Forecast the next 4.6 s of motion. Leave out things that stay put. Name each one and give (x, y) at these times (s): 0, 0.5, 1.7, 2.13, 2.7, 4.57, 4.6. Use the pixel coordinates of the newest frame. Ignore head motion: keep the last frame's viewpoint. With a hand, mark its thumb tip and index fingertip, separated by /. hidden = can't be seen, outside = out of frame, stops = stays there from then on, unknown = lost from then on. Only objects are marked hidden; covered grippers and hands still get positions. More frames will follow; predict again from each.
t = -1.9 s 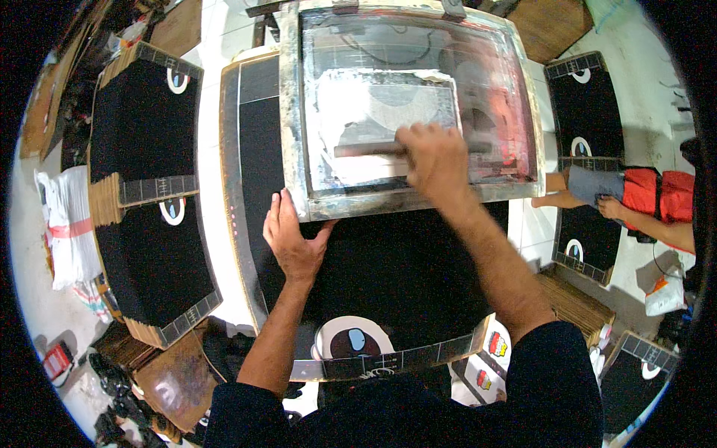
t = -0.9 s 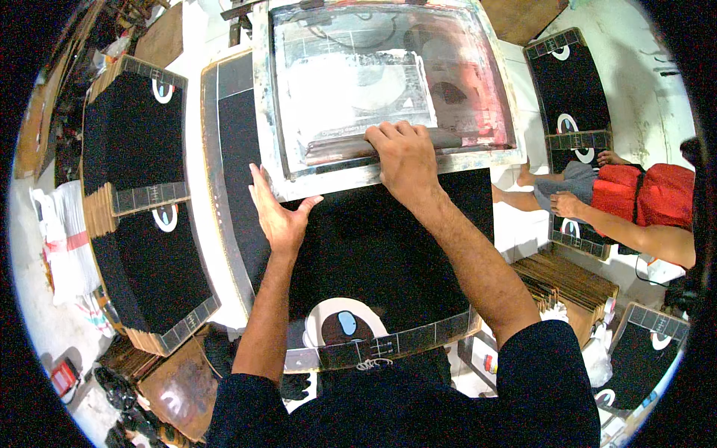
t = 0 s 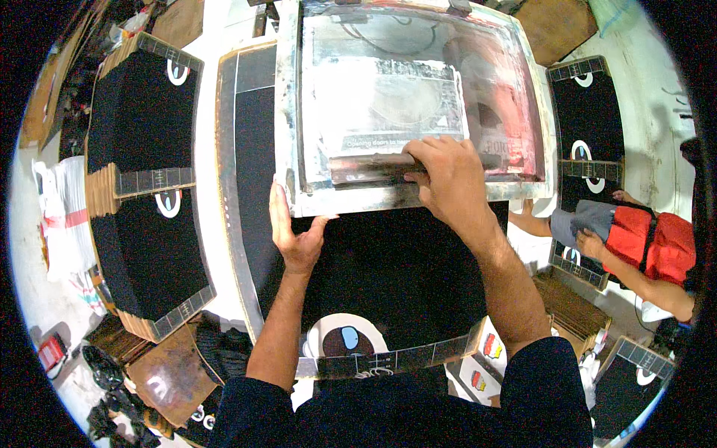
ink-stained squeegee: (414, 166) (406, 45) hidden hidden hidden hidden hidden
hinged screen-printing frame: (412, 99) (410, 97) outside outside outside outside outside
board with black printed fabric: hidden hidden hidden hidden (283, 232) (306, 204) (306, 204)
left hand: (332, 210)/(277, 184) (334, 212)/(279, 184) (200, 235)/(178, 225) (285, 329)/(287, 324) (276, 333)/(273, 328) (257, 318)/(243, 317) (223, 320)/(216, 324)
right hand: (419, 169)/(412, 151) (397, 58)/(397, 30) unknown

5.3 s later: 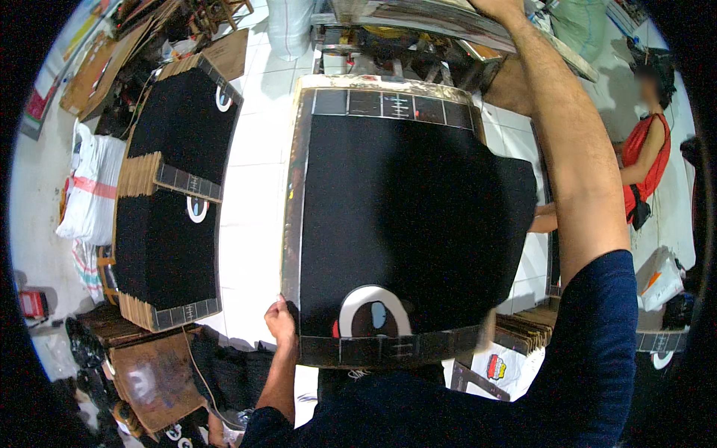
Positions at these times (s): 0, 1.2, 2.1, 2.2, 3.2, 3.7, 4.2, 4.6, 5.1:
ink-stained squeegee: hidden hidden (435, 131) (427, 152) (414, 135) (408, 100) (419, 162) stops
hinged screen-printing frame: (459, 20) (478, 35) (439, 101) (430, 113) (420, 119) stops
left hand: (278, 293)/(288, 309) (289, 303)/(263, 293) (308, 137)/(337, 134) (311, 155)/(339, 157) (367, 199)/(325, 167) (366, 200)/(323, 169) (368, 196)/(324, 164) stops
right hand: outside outside (401, 138)/(429, 124) (395, 159)/(419, 148) (409, 141)/(408, 131) (404, 102)/(406, 94) (419, 168)/(413, 155) stops

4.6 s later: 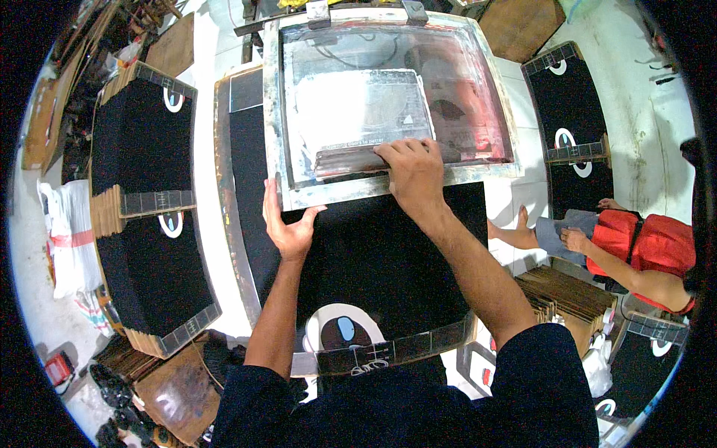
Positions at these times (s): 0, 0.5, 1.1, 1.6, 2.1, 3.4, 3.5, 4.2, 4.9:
ink-stained squeegee: (390, 158) (390, 155) (381, 105) (400, 143) outside hidden hidden outside hidden
hinged screen-printing frame: (389, 101) (383, 98) (382, 98) (386, 89) outside outside outside outside outside
board with black printed fabric: hidden hidden hidden hidden hidden (173, 311) (173, 371) (289, 216) (350, 209)
left hand: (323, 205)/(274, 180) (325, 206)/(274, 183) (326, 207)/(275, 184) (315, 185)/(235, 163) (224, 255)/(215, 253) (146, 285)/(145, 291) (146, 342)/(144, 349) (429, 305)/(423, 283) (246, 326)/(260, 342)
right hand: (393, 160)/(380, 149) (388, 161)/(382, 146) (378, 110)/(371, 95) (374, 160)/(402, 129) unknown

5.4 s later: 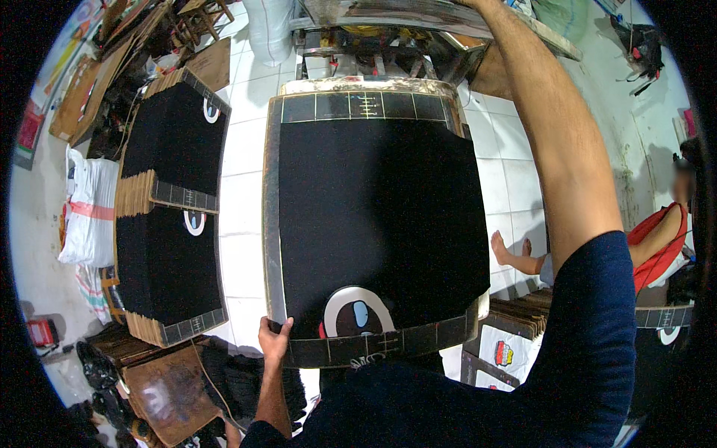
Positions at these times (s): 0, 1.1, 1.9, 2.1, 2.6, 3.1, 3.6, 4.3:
ink-stained squeegee: hidden hidden (402, 150) (393, 100) (402, 147) (399, 122) (405, 153) (405, 145)
hinged screen-printing frame: (431, 16) (433, 2) (404, 112) (403, 114) (404, 115) (403, 119) (407, 117) (401, 114)
board with black printed fabric: (375, 222) (377, 211) (375, 206) stops
left hand: (288, 316)/(277, 320) (297, 302)/(272, 300) (348, 192)/(308, 175) (356, 200)/(312, 172) (357, 197)/(313, 172) (356, 196)/(312, 171) (357, 195)/(312, 164) (355, 193)/(316, 170)
right hand: outside outside (391, 155)/(397, 144) (387, 103)/(388, 91) (400, 151)/(397, 142) (397, 122)/(395, 119) (407, 158)/(400, 149) (405, 150)/(403, 137)

